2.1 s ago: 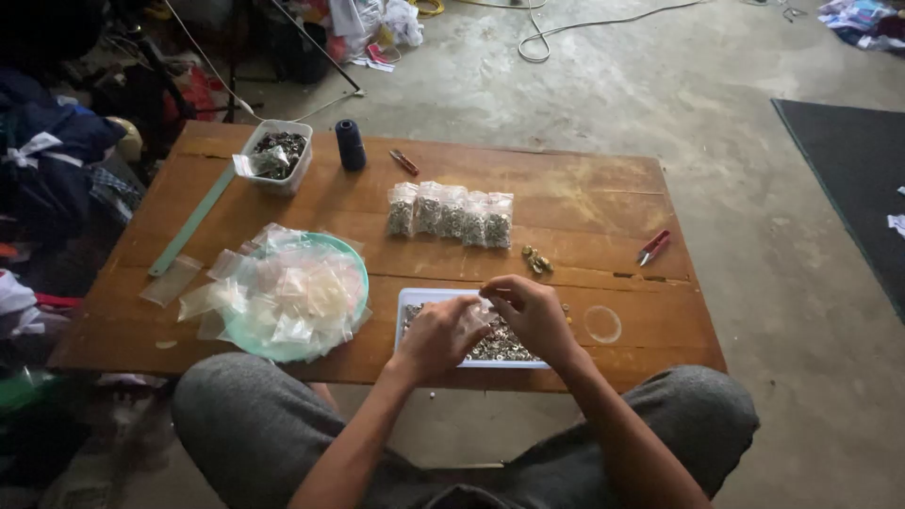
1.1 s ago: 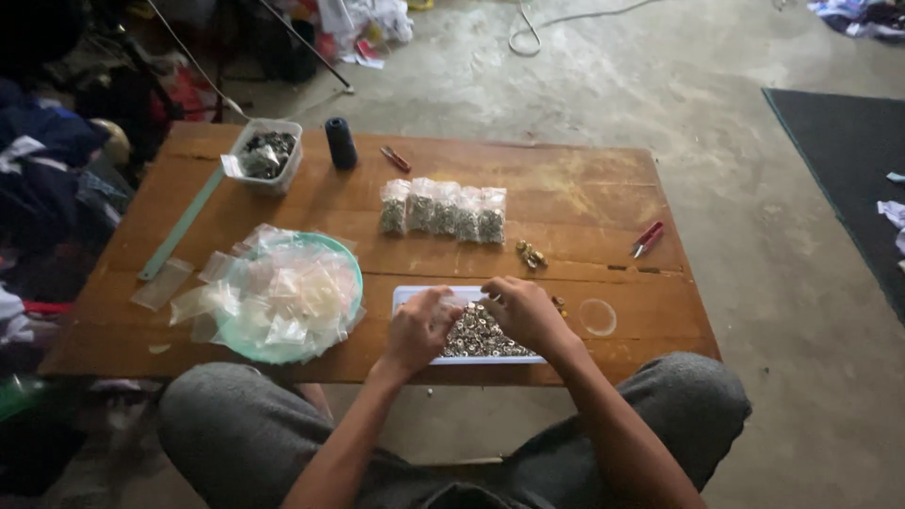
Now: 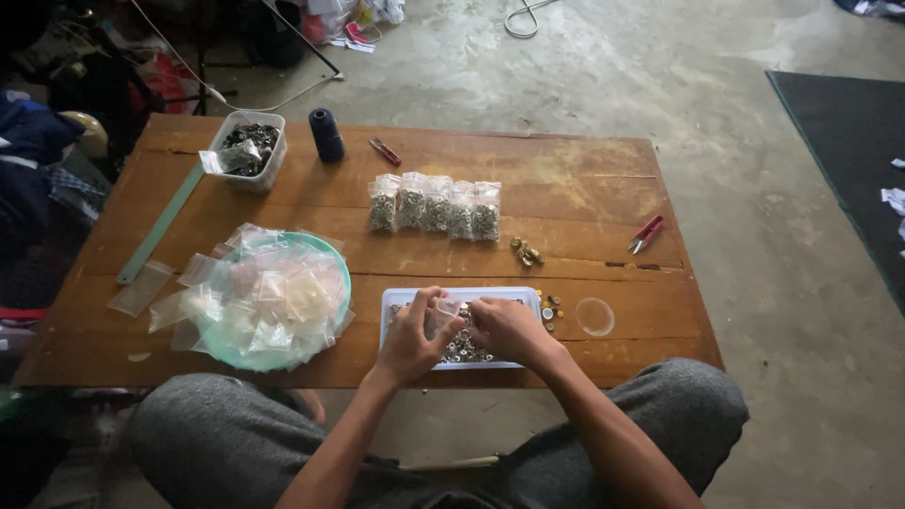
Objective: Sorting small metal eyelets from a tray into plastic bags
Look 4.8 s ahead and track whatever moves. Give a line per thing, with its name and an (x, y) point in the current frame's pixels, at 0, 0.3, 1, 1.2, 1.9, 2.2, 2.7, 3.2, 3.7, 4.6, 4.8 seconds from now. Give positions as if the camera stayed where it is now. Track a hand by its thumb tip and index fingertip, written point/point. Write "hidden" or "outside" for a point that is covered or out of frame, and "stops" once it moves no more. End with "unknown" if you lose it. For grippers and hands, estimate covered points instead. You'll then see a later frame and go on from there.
left hand: (464, 325)/(444, 295) (469, 329)/(453, 297) (461, 322)/(446, 299) (462, 325)/(450, 297) (462, 328)/(449, 308) stops
right hand: (471, 331)/(477, 322) (469, 310)/(469, 299) (475, 340)/(472, 326) (479, 336)/(476, 330) (478, 328)/(473, 320) (475, 321)/(471, 311) (468, 311)/(462, 308) (475, 341)/(471, 332) (477, 332)/(473, 331) (477, 324)/(471, 319) (472, 318)/(464, 313)

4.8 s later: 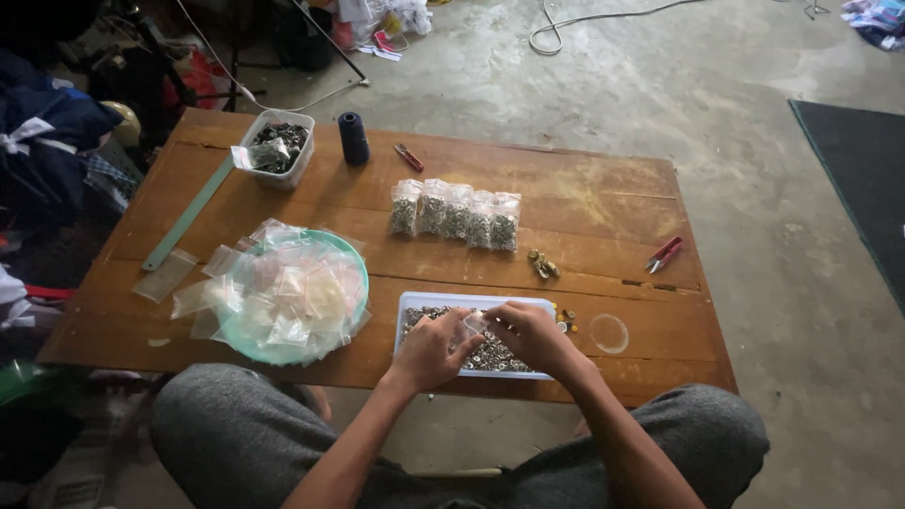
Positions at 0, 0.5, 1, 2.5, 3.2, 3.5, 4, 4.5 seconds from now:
right hand: (490, 325)/(483, 319) (498, 325)/(485, 316) (498, 321)/(489, 314) (496, 310)/(484, 303) (493, 346)/(492, 337) (496, 330)/(491, 324) (490, 323)/(486, 318) (481, 331)/(466, 317)

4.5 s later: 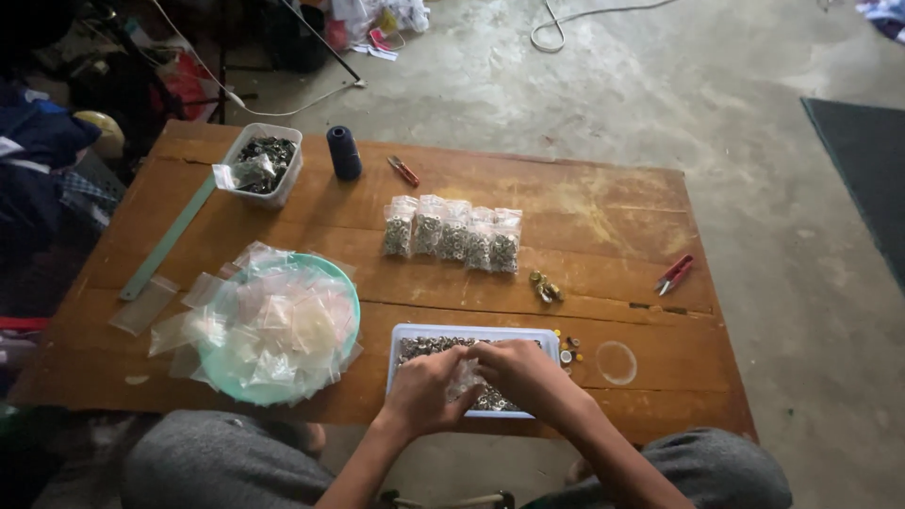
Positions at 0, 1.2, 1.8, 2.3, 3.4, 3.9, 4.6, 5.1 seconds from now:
small clear plastic zip bag: (464, 375) (472, 368) (476, 367) (478, 369) (479, 373) (482, 369) (480, 380) (478, 369)
left hand: (479, 388)/(467, 359) (478, 387)/(470, 374) (488, 398)/(481, 384) (483, 396)/(485, 385) (492, 405)/(485, 394) (485, 397)/(491, 383) (486, 402)/(488, 391) (485, 396)/(476, 378)
right hand: (481, 369)/(464, 355) (489, 369)/(486, 361) (490, 364)/(486, 356) (493, 366)/(488, 360) (493, 369)/(491, 363) (496, 366)/(491, 360) (496, 380)/(491, 372) (497, 375)/(499, 369)

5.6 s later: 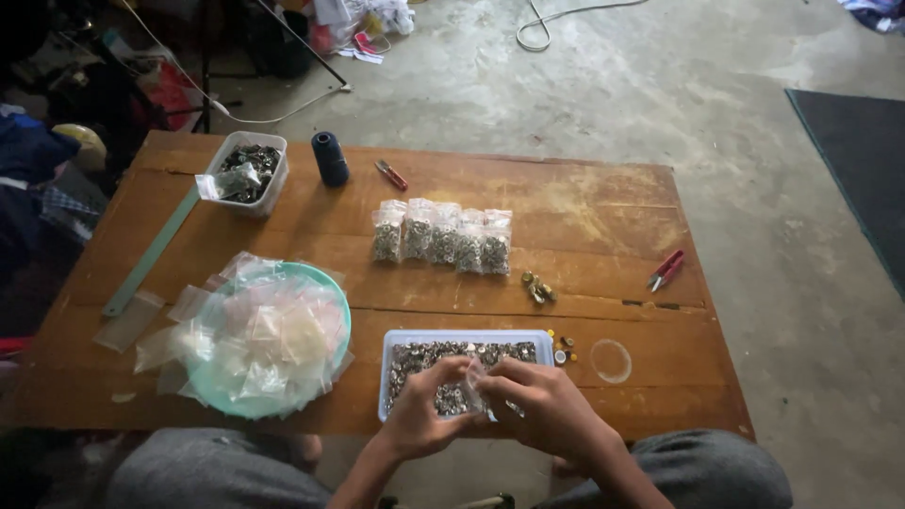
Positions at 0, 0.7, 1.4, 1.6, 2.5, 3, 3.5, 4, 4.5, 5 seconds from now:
small clear plastic zip bag: (474, 387) (461, 393) (452, 383) (450, 380) (464, 381) (456, 384) (445, 372) stops
left hand: (488, 417)/(477, 365) (475, 405)/(471, 380) (476, 399)/(461, 373) (474, 396)/(458, 370) (480, 397)/(464, 366) (479, 402)/(464, 370) (472, 385)/(456, 364) (467, 380)/(459, 369) (472, 382)/(466, 364) (474, 384)/(461, 364)
right hand: (485, 394)/(479, 391) (521, 376)/(496, 381) (478, 395)/(478, 392) (475, 389)/(479, 385) (489, 367)/(485, 369) (471, 374)/(474, 368) (487, 381)/(483, 376) (489, 373)/(485, 374) (481, 351)/(477, 347) (483, 351)/(476, 340)

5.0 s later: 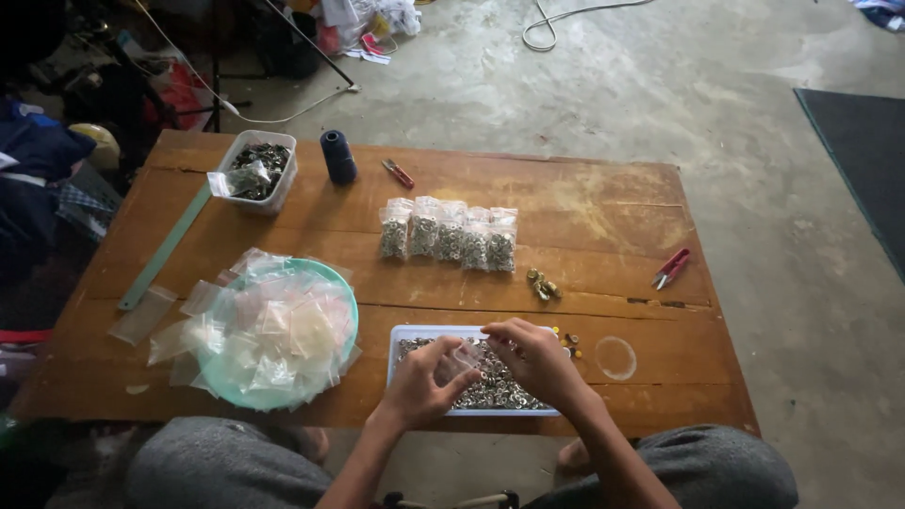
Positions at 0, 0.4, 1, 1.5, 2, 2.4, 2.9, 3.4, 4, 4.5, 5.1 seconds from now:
left hand: (479, 376)/(467, 357) (466, 360)/(453, 343) (464, 359)/(452, 341) (464, 359)/(453, 342) (467, 359)/(456, 344) (467, 358)/(456, 342) (466, 357)/(455, 342) (468, 360)/(459, 345) stops
right hand: (488, 344)/(482, 333) (451, 384)/(440, 357) (450, 386)/(432, 356) (452, 381)/(438, 353) (458, 375)/(441, 358) (461, 371)/(437, 355) (468, 367)/(444, 335) (468, 364)/(463, 352) (469, 370)/(469, 349) (475, 358)/(488, 365) (480, 345)/(497, 358)

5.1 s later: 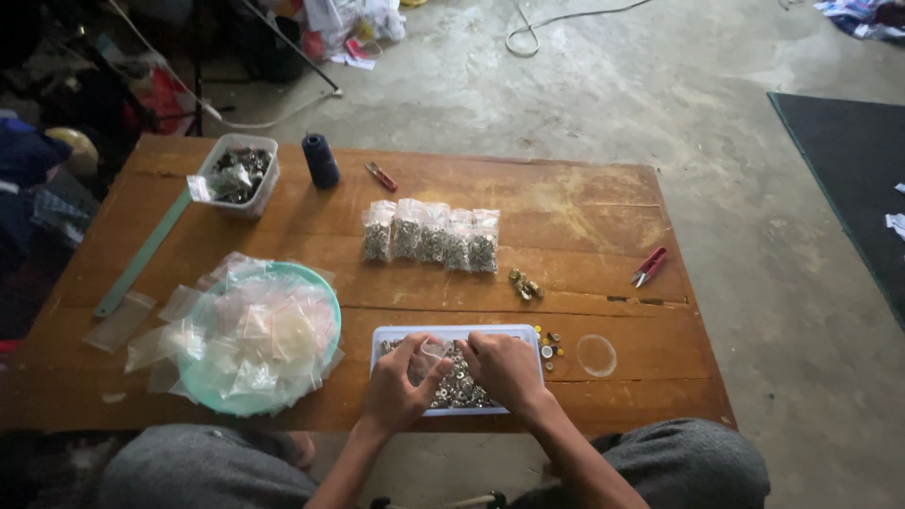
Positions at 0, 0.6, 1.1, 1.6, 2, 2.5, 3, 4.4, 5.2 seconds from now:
left hand: (448, 362)/(439, 348) (447, 362)/(437, 347) (449, 364)/(440, 349) (450, 365)/(442, 351) (450, 366)/(441, 351) (454, 372)/(442, 354) stops
right hand: (461, 344)/(479, 356) (459, 350)/(481, 364) (462, 363)/(474, 368) (466, 365)/(468, 366) (479, 369)/(466, 359) (462, 351)/(469, 352) (449, 365)/(445, 356) (460, 354)/(454, 345) (462, 382)/(477, 380)

